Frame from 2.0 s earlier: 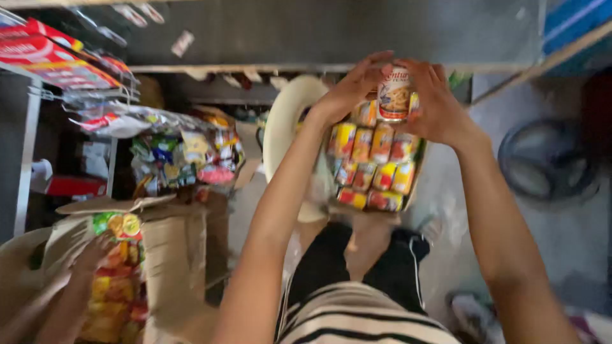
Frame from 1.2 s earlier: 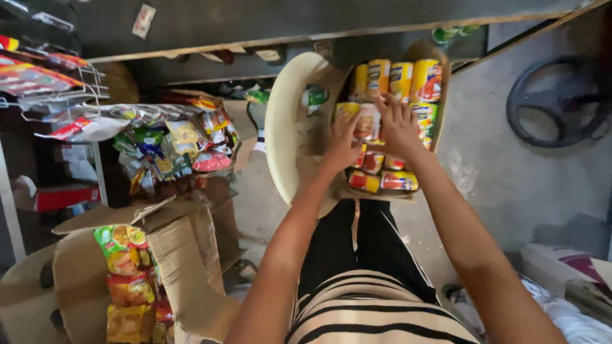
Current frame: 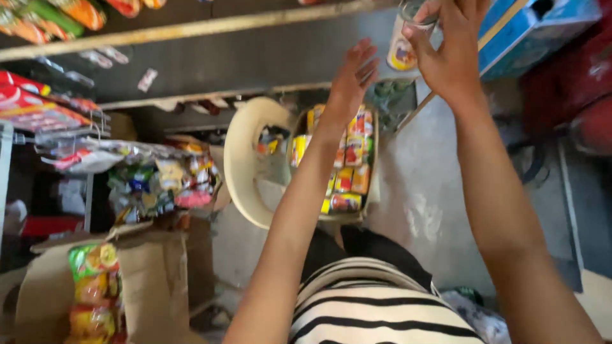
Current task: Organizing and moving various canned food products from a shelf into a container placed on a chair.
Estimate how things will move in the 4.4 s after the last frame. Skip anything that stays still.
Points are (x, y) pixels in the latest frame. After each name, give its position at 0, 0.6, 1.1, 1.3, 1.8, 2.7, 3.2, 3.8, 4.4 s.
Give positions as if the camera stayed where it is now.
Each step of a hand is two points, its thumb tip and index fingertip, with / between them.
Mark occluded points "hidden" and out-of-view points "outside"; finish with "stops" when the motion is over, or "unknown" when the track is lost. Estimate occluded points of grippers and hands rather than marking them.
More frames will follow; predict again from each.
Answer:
white Century Tuna can: (409, 38) (340, 155) (335, 160) (337, 157) hidden hidden (339, 143) stops
white Century Tuna can: hidden hidden hidden hidden outside (349, 38) (348, 106) (349, 109) (325, 120)
left hand: (354, 49)/(364, 39) (326, 157)/(324, 139) (323, 171)/(310, 146) (324, 163)/(311, 138) (362, 27)/outside (337, 28)/(352, 29) (344, 115)/(344, 109) (353, 129)/(342, 106) (328, 18)/outside
right hand: (407, 32)/(423, 22) (339, 174)/(343, 135) (333, 181)/(340, 137) (336, 178)/(348, 132) (367, 17)/outside (356, 39)/(372, 9) (343, 121)/(349, 83) (352, 120)/(352, 85) outside

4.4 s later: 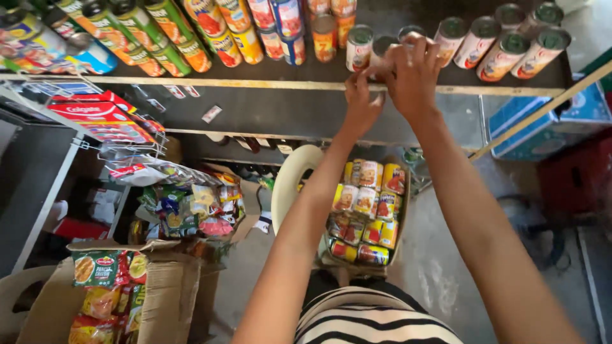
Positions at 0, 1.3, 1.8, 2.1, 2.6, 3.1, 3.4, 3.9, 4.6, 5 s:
white Century Tuna can: (365, 201) (365, 201) (365, 201) (365, 201) (365, 201) (365, 201) (365, 201) (365, 201) (378, 194) (375, 191)
white Century Tuna can: (383, 55) (394, 175) (391, 177) (393, 172) stops
white Century Tuna can: (411, 38) (411, 38) (411, 38) (411, 38) (411, 38) (423, 33) (434, 35) (407, 150) (398, 197) (396, 192)
left hand: (383, 92)/(371, 65) (390, 199)/(379, 173) (381, 207)/(387, 178) (390, 190)/(384, 159) (413, 87)/(415, 46) (392, 103)/(403, 73) (400, 108)/(405, 71) (391, 147)/(403, 154) (382, 222)/(386, 200) (381, 208)/(384, 187)
right hand: (387, 68)/(391, 53) (392, 190)/(400, 157) (387, 196)/(397, 155) (392, 184)/(403, 148) (421, 89)/(428, 46) (412, 62)/(420, 37) (434, 60)/(437, 51) (409, 159)/(419, 139) (389, 216)/(401, 187) (387, 198)/(403, 180)

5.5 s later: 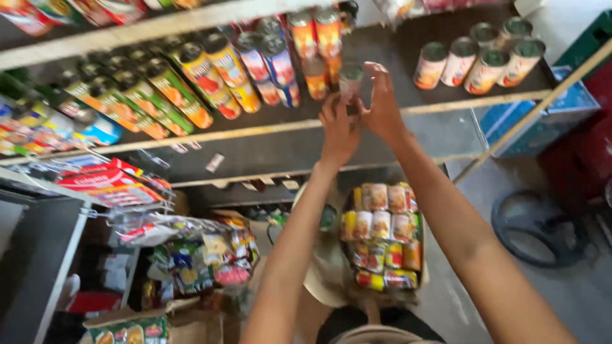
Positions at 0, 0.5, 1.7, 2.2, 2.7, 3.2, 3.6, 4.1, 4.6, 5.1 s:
white Century Tuna can: (350, 84) (368, 101) (367, 251) (381, 242) (386, 240) (391, 239) (395, 237) (395, 237) (388, 235) (382, 234)
white Century Tuna can: (486, 71) (486, 71) (486, 71) (486, 71) (486, 71) (486, 71) (492, 53) (497, 72) (422, 183) (407, 241)
left hand: (358, 117)/(346, 91) (357, 127)/(346, 110) (375, 268)/(358, 249) (384, 253)/(385, 228) (453, 148)/(461, 120) (469, 120)/(473, 85) (467, 114)/(468, 80) (462, 98)/(460, 92) (408, 190)/(415, 193) (396, 255)/(390, 247)
right hand: (357, 99)/(369, 63) (358, 113)/(388, 81) (368, 277)/(376, 253) (384, 254)/(384, 232) (465, 151)/(467, 131) (513, 72)/(520, 33) (501, 51)/(504, 43) (508, 69)/(512, 64) (437, 189)/(433, 164) (407, 263)/(407, 237)

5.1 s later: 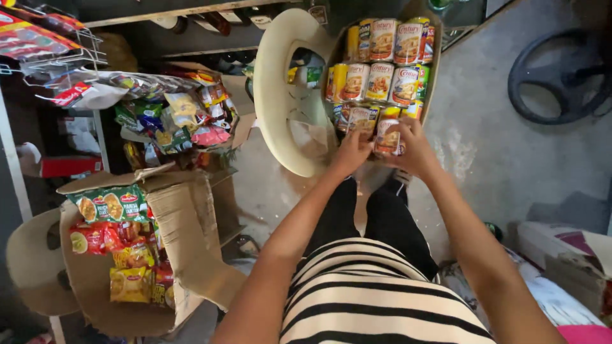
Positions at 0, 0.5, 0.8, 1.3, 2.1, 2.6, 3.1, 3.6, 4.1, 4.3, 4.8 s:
white Century Tuna can: (387, 137) (382, 119) (389, 118) (402, 116) (386, 117) (378, 118) (369, 95) (435, 176) (435, 176) (435, 176) hidden
white Century Tuna can: hidden hidden hidden outside (581, 8) (407, 135) (391, 104) (467, 182) (467, 182) (467, 182) hidden
left hand: (374, 144)/(369, 134) (377, 147)/(378, 122) (455, 54)/(466, 28) outside (498, 1)/outside (399, 132)/(394, 120) (386, 118)/(389, 97) outside outside unknown
right hand: (383, 159)/(389, 130) (392, 131)/(388, 118) (519, 28)/(511, 21) outside (523, 0)/outside (399, 155)/(414, 112) (401, 111)/(402, 92) outside unknown

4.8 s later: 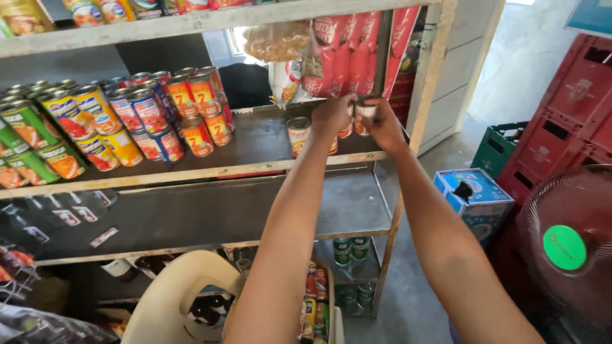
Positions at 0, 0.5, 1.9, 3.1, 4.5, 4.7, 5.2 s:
white Century Tuna can: (344, 122) (355, 138) stops
white Century Tuna can: (364, 117) (378, 134) (378, 141) stops
red-orange Lucky 7 can: (205, 95) (205, 95) (244, 112) (294, 148) stops
red-orange Lucky 7 can: (182, 97) (182, 97) (200, 109) (275, 151) stops
red-orange Lucky 7 can: (197, 137) (197, 137) (197, 137) (213, 149) (254, 161) stops
red-orange Lucky 7 can: (219, 129) (219, 129) (219, 129) (225, 142) (253, 159) stops
red-orange Lucky 7 can: hidden hidden hidden (178, 96) (182, 131) (186, 130) (130, 141)
left hand: (357, 117)/(356, 97) (369, 140)/(351, 110) (201, 105)/(197, 100) (192, 130)/(195, 129) (192, 159)/(185, 143) (187, 160)/(173, 142) (172, 148)/(131, 120)
right hand: (357, 117)/(367, 103) (379, 123)/(382, 112) (238, 120)/(245, 95) (217, 125)/(225, 121) (192, 121)/(206, 122) (199, 138)/(199, 121) (162, 138)/(160, 132)

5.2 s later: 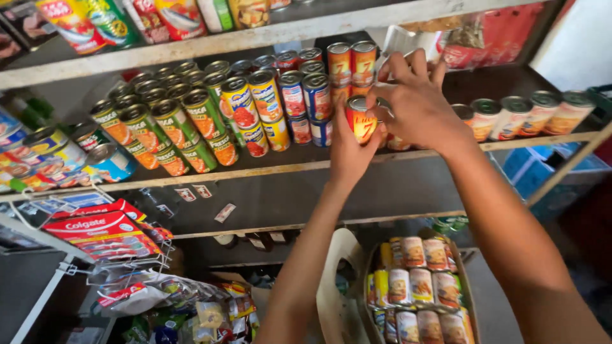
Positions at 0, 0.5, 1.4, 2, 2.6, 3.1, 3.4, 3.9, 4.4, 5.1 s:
red-orange Lucky 7 can: (406, 134) (406, 134) hidden hidden (416, 122) (429, 157) (470, 248) (478, 311) (468, 297) (472, 297)
red-orange Lucky 7 can: (361, 119) (452, 213) (456, 331) (442, 310) (442, 310) (442, 310) (442, 310) (439, 298) (436, 293) (447, 296)
left hand: (384, 127)/(341, 94) (454, 228)/(445, 211) outside/(428, 328) (432, 283)/(419, 259) (405, 189)/(391, 169) (372, 186)/(380, 180) (456, 258)/(446, 240) (462, 321)/(443, 298) (454, 328)/(444, 300) (419, 133)/(406, 99)
right hand: (380, 115)/(377, 107) (480, 261)/(460, 193) outside/(455, 307) (451, 271)/(449, 242) (396, 124)/(398, 118) (443, 156)/(449, 147) (476, 232)/(476, 221) (484, 343)/(469, 289) (470, 323)/(469, 291) (429, 171)/(423, 135)

